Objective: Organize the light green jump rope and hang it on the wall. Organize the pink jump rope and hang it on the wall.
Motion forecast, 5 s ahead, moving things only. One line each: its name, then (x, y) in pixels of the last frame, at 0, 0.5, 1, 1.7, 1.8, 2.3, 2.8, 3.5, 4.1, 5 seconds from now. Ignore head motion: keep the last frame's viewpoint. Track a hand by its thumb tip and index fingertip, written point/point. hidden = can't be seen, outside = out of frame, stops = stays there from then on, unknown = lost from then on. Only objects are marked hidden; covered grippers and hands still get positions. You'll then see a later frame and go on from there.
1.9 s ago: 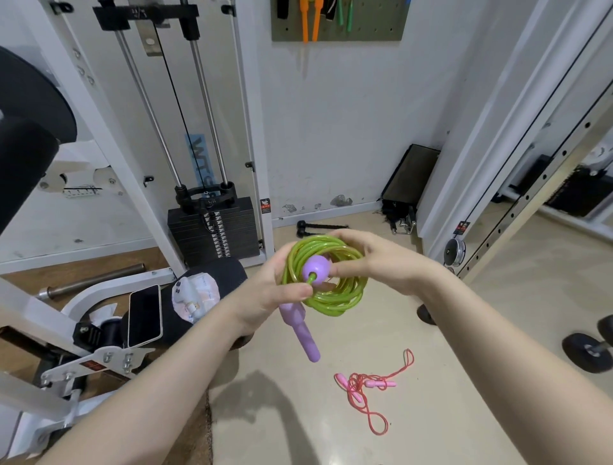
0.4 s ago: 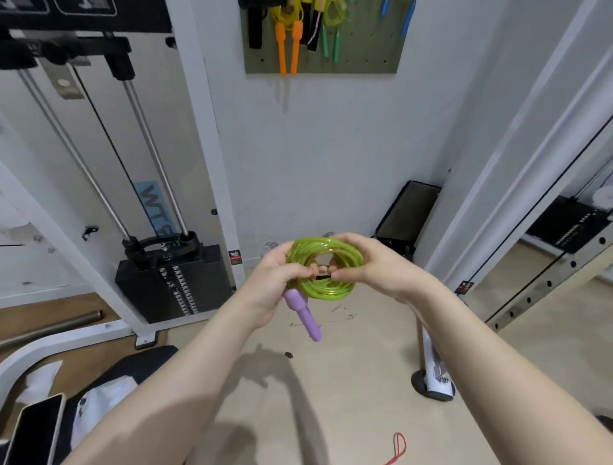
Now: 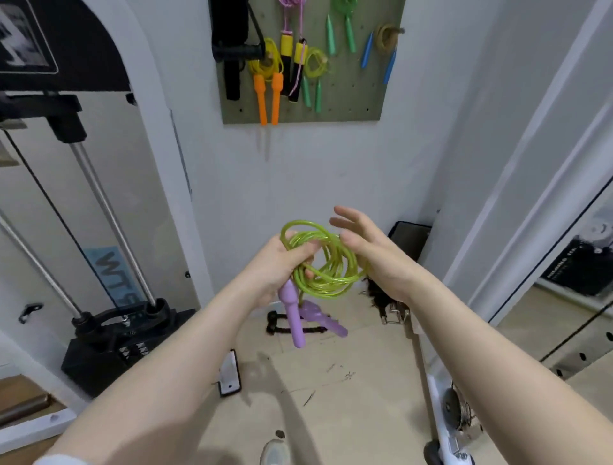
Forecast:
light green jump rope with purple handles: (321, 267) (292, 94) (299, 30) outside outside outside outside outside hidden hidden
left hand: (318, 242)/(312, 248) (300, 89)/(300, 87) (301, 21)/(302, 17) outside outside outside outside outside (351, 114)/(358, 111) (378, 399)/(379, 401)
right hand: (331, 235)/(329, 211) (293, 82)/(295, 66) (310, 14)/(306, 1) outside outside outside outside outside (364, 129)/(359, 129) outside

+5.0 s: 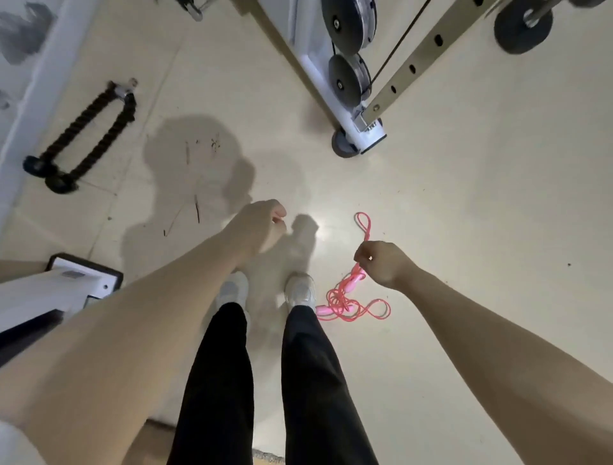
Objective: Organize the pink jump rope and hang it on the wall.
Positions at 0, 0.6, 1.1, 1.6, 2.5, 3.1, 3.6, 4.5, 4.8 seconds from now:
pink jump rope: (347, 295) (348, 291) (322, 250) (249, 177) hidden hidden hidden hidden hidden
left hand: (279, 219)/(282, 212) (307, 243)/(309, 243) (298, 240)/(300, 241) (235, 157)/(246, 176) unknown
right hand: (364, 255)/(358, 260) (349, 280)/(349, 281) (320, 238)/(320, 241) (250, 152)/(234, 166) unknown

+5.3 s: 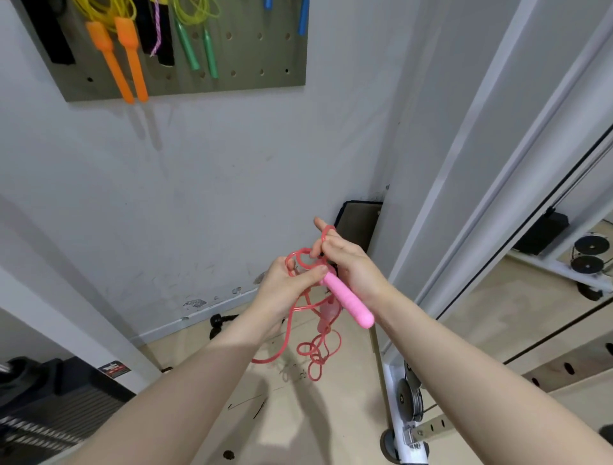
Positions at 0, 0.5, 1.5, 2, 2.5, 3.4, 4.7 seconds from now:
pink jump rope: (318, 297) (315, 309) (326, 307) (335, 283) (335, 284) (342, 280) (354, 313)
left hand: (328, 271)/(326, 271) (302, 246)/(308, 266) (324, 285)/(306, 285) (320, 244)/(299, 253) (299, 218)/(311, 229) (322, 290)/(337, 293) (345, 289)/(353, 264)
right hand: (320, 245)/(314, 257) (326, 263)/(330, 266) (344, 274)/(364, 282) (394, 261)/(388, 268) (344, 268)/(345, 252) (361, 254)/(355, 255) (352, 300)/(347, 287)

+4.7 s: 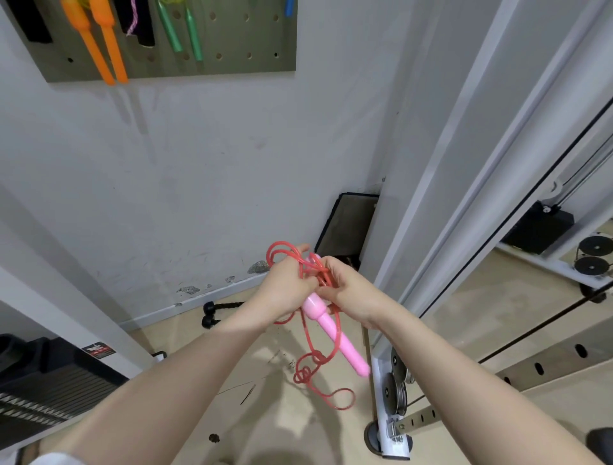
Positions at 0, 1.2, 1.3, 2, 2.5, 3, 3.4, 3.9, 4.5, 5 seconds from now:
pink jump rope: (316, 302) (317, 306) (313, 315) (328, 318) (295, 317) (305, 312) (289, 286) (241, 304) (224, 302) (192, 289)
left hand: (310, 278)/(320, 253) (261, 263)/(256, 251) (275, 248)/(285, 243) (241, 201)/(253, 206) (319, 264)/(323, 314) (287, 264)/(286, 280) (198, 255)/(198, 269) (210, 290)/(209, 292) (151, 239)/(161, 245) (158, 299)/(153, 314)
right hand: (316, 289)/(309, 276) (324, 213)/(326, 217) (313, 217)/(320, 220) (335, 312)/(346, 311) (333, 309)/(306, 279) (331, 293)/(331, 278) (359, 262)/(353, 273) (288, 305)/(291, 289) (294, 320)/(314, 323) (308, 266)/(308, 275)

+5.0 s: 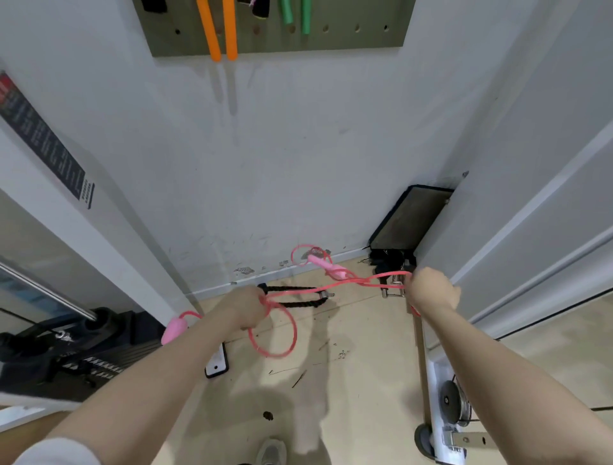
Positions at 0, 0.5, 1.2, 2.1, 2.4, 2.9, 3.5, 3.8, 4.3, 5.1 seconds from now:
pink jump rope: (297, 292) (281, 240) (254, 235) (278, 256) (278, 258) (265, 263) (275, 275) (282, 288) (304, 309) (324, 327)
left hand: (266, 301)/(262, 317) (221, 164)/(227, 175) (248, 148)/(244, 165) (271, 203)/(270, 216) (267, 226)/(282, 219) (245, 230)/(254, 219) (272, 241)/(262, 256) (282, 227)/(302, 199) (307, 252)/(297, 218) (316, 266)/(291, 228)
right hand: (420, 280)/(416, 289) (429, 333)/(422, 330) (316, 269)/(315, 278) (292, 216)/(299, 223) (357, 215)/(354, 231) (333, 216)/(333, 224) (310, 201)/(313, 213) (297, 252)/(310, 275) (316, 308)/(332, 309) (359, 372)/(329, 342)

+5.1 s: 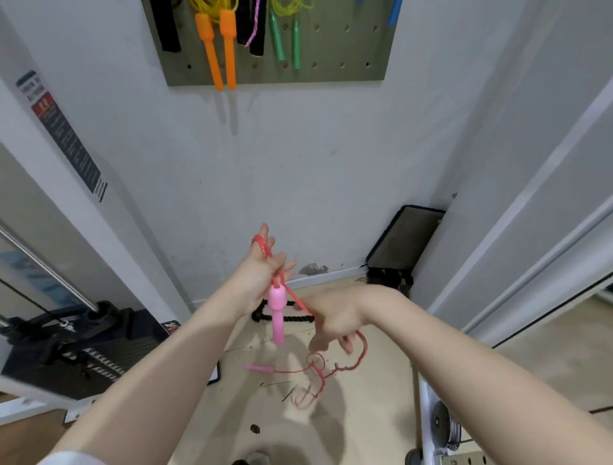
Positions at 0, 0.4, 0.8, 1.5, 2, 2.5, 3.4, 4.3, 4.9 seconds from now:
pink jump rope: (287, 307) (321, 310) (309, 302) (333, 306) (296, 278) (355, 280) (355, 289) (292, 268) (324, 244)
left hand: (285, 255)/(267, 223) (346, 253)/(381, 285) (313, 252)/(295, 224) (367, 272)/(367, 293) (280, 231)/(258, 212) (379, 256)/(410, 238) (368, 253)/(408, 259) (304, 239)/(302, 242) (348, 207)/(344, 197)
right hand: (310, 342)/(290, 319) (338, 254)/(342, 273) (346, 341)/(336, 327) (355, 295)/(342, 276) (360, 337)/(347, 326) (353, 296)/(360, 306) (362, 262)/(374, 295) (356, 340)/(356, 339) (348, 311)/(357, 325)

